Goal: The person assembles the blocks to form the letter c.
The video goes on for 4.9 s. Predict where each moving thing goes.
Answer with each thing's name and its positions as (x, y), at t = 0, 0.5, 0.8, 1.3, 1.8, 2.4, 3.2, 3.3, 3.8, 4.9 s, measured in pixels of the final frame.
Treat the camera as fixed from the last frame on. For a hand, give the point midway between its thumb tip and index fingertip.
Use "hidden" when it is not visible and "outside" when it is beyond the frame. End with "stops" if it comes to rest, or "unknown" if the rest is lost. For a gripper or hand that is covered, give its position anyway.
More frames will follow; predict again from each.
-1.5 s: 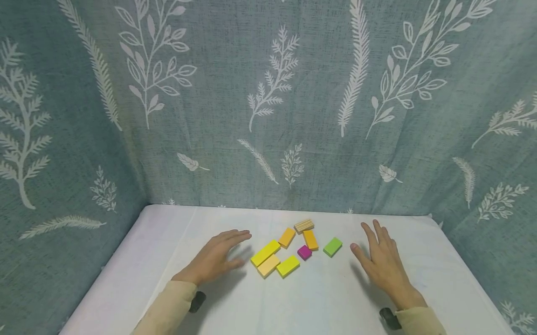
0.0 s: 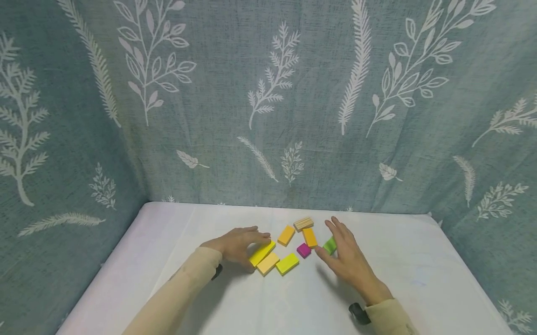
long yellow block: (263, 253) (252, 258) (246, 261) (239, 268) (239, 279) stops
pale peach block: (268, 263) (268, 263) (268, 263) (268, 263) (267, 264) (267, 263) (266, 255) (263, 252) (253, 249) (251, 253)
left hand: (255, 254) (247, 260) (242, 262) (235, 269) (236, 279) (233, 283) stops
right hand: (314, 233) (299, 235) (279, 246) (258, 256) (257, 263) (259, 263) (256, 256) (253, 252) (246, 246) (245, 250)

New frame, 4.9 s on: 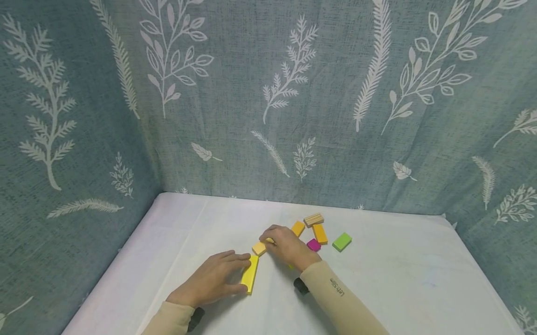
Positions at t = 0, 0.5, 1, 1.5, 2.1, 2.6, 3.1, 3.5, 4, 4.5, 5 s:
left hand: (242, 275) (244, 275) (244, 274) (244, 274) (244, 274) (246, 267) (250, 257) stops
right hand: (256, 243) (256, 244) (256, 244) (256, 243) (268, 233) (287, 239) (296, 244) (292, 254) (293, 260) (289, 272) (285, 269)

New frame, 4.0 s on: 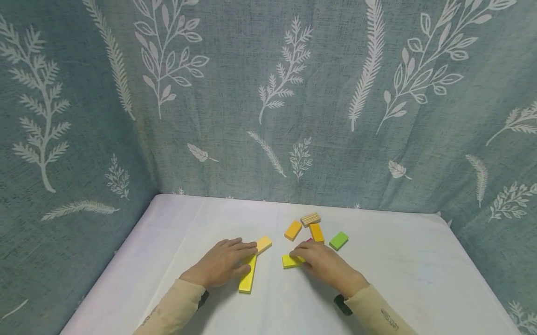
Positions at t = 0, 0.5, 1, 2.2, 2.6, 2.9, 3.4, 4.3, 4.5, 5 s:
short yellow block: (293, 261) (291, 268) (290, 268) (281, 289) (268, 306) (259, 315) (257, 316) (251, 311) stops
right hand: (290, 260) (286, 271) (282, 268) (271, 290) (258, 306) (248, 318) (250, 318) (247, 319) (247, 316) (247, 314)

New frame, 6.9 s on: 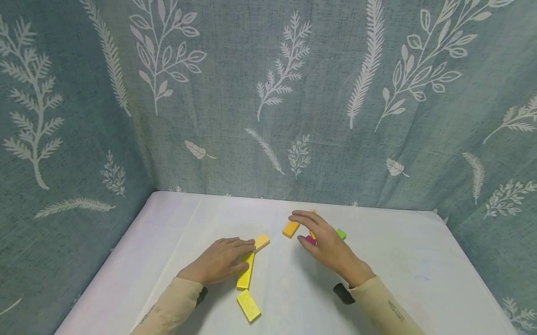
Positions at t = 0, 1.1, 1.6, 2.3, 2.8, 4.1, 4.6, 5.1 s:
orange block: (291, 228) (291, 229) (289, 230) (289, 229) (287, 229) (279, 237) stops
right hand: (288, 228) (283, 225) (280, 229) (282, 227) (279, 229) (270, 236) (270, 236) (275, 227)

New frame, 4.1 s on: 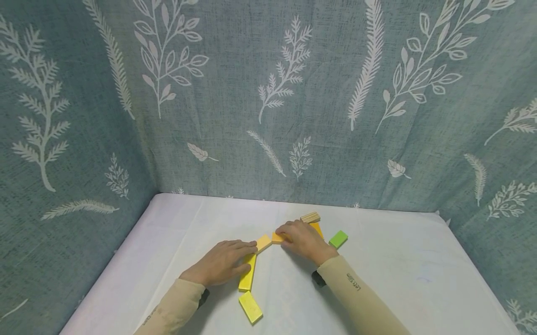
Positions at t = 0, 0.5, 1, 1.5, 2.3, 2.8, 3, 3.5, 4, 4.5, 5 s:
right hand: (272, 238) (272, 238) (277, 228) (302, 220) (326, 231) (330, 239) (330, 240) (331, 243) (336, 244) (336, 242) (325, 244)

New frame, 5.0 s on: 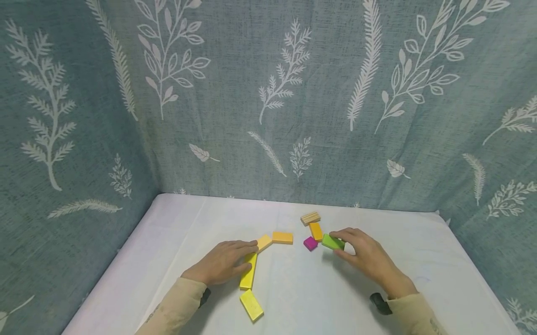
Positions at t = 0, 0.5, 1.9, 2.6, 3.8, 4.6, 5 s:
green block: (333, 243) (320, 251) (289, 296) (285, 311) (275, 322) stops
right hand: (325, 243) (311, 252) (279, 297) (274, 311) (264, 322) (263, 323) (266, 313)

